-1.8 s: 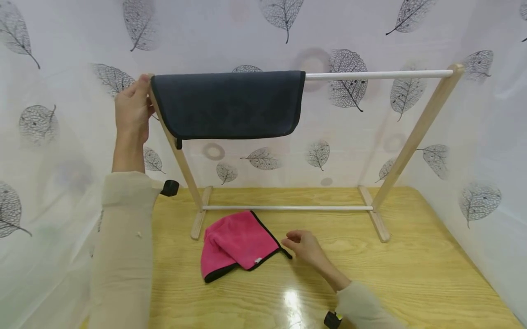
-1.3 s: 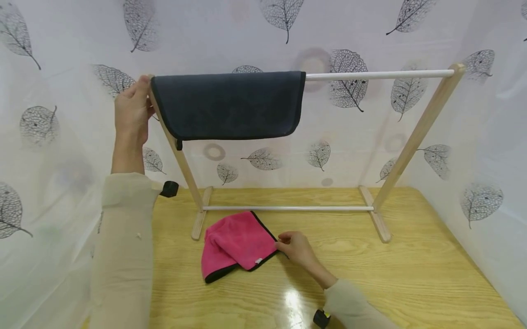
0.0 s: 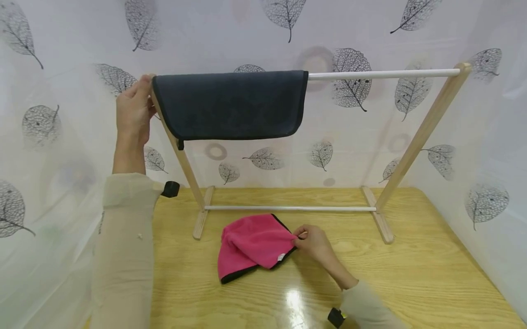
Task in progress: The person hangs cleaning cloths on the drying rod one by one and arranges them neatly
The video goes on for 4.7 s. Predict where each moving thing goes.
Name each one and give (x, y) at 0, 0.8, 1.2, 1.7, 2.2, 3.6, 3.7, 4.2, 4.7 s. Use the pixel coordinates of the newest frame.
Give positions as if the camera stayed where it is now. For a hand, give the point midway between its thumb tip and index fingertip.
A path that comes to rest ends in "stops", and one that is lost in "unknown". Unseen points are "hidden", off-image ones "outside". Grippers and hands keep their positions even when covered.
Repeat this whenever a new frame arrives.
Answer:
pink cloth with black trim: (256, 243) (288, 235) (307, 230) (339, 217) (370, 190) (375, 126) stops
right hand: (294, 242) (319, 201) (327, 185) (348, 165) (388, 125) (404, 47) (404, 52) (401, 57) (398, 58)

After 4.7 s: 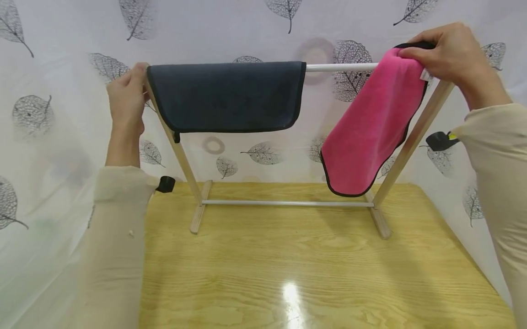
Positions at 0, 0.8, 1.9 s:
left hand: (149, 67) (234, 10) (370, 39)

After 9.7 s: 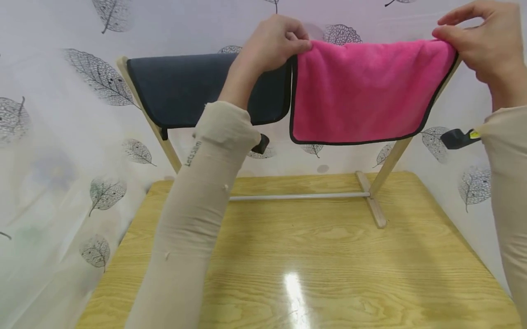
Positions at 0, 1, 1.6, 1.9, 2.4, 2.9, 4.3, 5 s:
left hand: (309, 46) (309, 54) (306, 40) (309, 49) (307, 46) (309, 47) (308, 59) (309, 63)
right hand: (440, 23) (442, 36) (441, 46) (442, 37) (443, 43) (446, 32) (442, 46) (443, 43)

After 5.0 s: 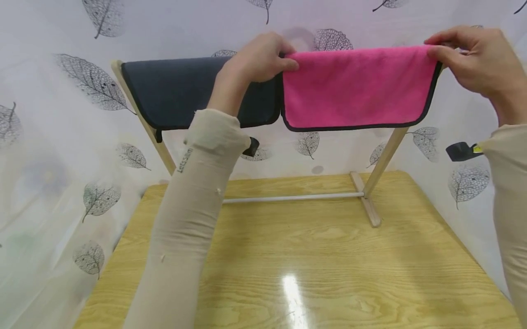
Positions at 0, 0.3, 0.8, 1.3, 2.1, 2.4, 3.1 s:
left hand: (299, 67) (298, 60) (298, 63) (301, 59) (211, 66) (183, 92) unknown
right hand: (428, 47) (433, 44) (432, 42) (435, 40) (449, 52) (452, 62) (435, 115)

